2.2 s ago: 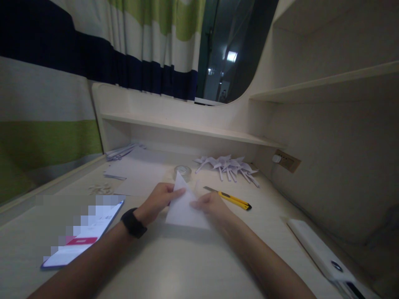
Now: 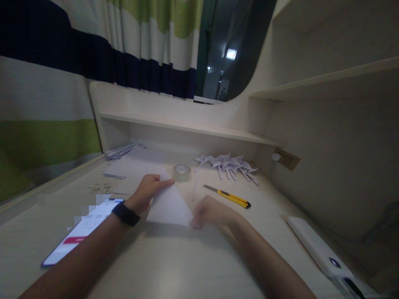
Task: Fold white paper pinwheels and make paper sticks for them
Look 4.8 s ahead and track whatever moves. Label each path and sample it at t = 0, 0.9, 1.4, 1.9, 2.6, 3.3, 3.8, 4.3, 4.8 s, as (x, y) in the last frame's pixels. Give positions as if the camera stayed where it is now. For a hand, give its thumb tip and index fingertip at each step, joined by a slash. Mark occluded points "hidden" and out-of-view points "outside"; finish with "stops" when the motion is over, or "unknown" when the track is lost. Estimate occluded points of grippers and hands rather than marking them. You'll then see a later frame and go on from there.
white square sheet of paper: (170, 207) (178, 212) (171, 201) (183, 208) (189, 238) (204, 226) (188, 225) (190, 196) (178, 189)
left hand: (176, 182)/(171, 188) (183, 186)/(180, 193) (172, 174)/(171, 179) (182, 183)/(182, 189) (189, 221)/(179, 228) (172, 200)/(171, 205) (186, 212)/(176, 218) (179, 182)/(182, 183) (175, 178)/(175, 184)
right hand: (192, 227)/(194, 227) (196, 208)/(192, 204) (200, 209)/(198, 209) (193, 201)/(195, 204) (196, 224)/(195, 223) (211, 213)/(211, 214) (203, 212)/(204, 213) (207, 193)/(208, 195) (212, 197)/(210, 198)

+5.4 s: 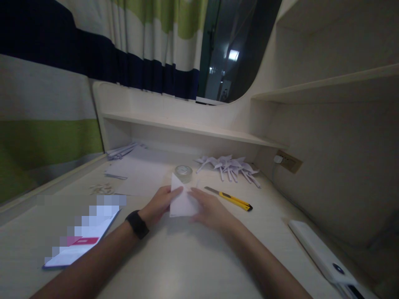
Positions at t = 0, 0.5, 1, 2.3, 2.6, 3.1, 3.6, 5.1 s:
white square sheet of paper: (183, 201) (185, 194) (183, 205) (193, 201) (195, 204) (194, 200) (191, 213) (189, 220)
yellow utility knife: (231, 199) (231, 199) (231, 199) (231, 199) (231, 199) (231, 199) (231, 199) (221, 206)
left hand: (185, 188)/(186, 193) (182, 183)/(190, 187) (187, 192)/(191, 189) (188, 208)/(190, 203) (185, 202)/(187, 202) (182, 198)/(186, 197) (182, 205)/(182, 208) (181, 207)/(183, 204)
right hand: (189, 224)/(188, 193) (190, 214)/(188, 191) (185, 219)/(186, 190) (208, 192)/(207, 190) (213, 202)/(209, 197) (212, 201)/(208, 199) (215, 200)/(214, 204) (213, 215)/(212, 210)

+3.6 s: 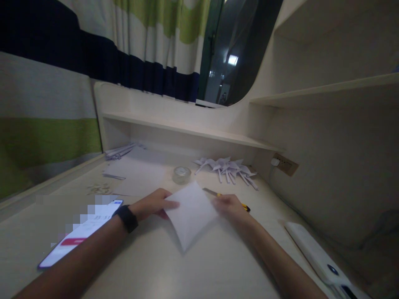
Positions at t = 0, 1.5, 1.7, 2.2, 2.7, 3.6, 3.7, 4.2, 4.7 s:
white square sheet of paper: (190, 213) (188, 221) (189, 222) (187, 227) (188, 207) (196, 229) stops
yellow utility knife: (219, 195) (220, 207) (221, 207) (206, 210) (219, 207) (217, 212) (223, 213) (236, 246) (231, 245)
left hand: (181, 205)/(181, 208) (179, 207)/(182, 205) (180, 209)/(184, 204) (188, 202)/(191, 204) (187, 198)/(185, 185) (193, 245)/(200, 220) (192, 244)/(198, 221) (191, 242)/(199, 221) (191, 240)/(198, 220)
right hand: (213, 201)/(212, 205) (211, 216)/(210, 211) (213, 216)/(212, 212) (193, 210)/(190, 208) (205, 208)/(207, 212) (205, 218)/(208, 221) (211, 211)/(215, 219) (246, 257)/(230, 240) (245, 254)/(224, 239)

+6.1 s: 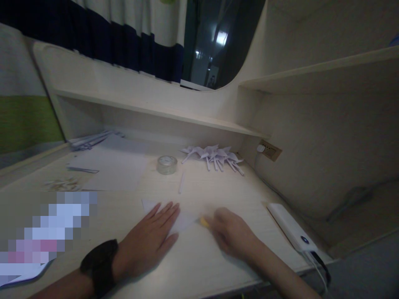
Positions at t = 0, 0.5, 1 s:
yellow utility knife: (206, 223) (206, 223) (225, 214)
right hand: (214, 230)/(206, 223) (214, 231)/(207, 224) (232, 221)/(224, 213)

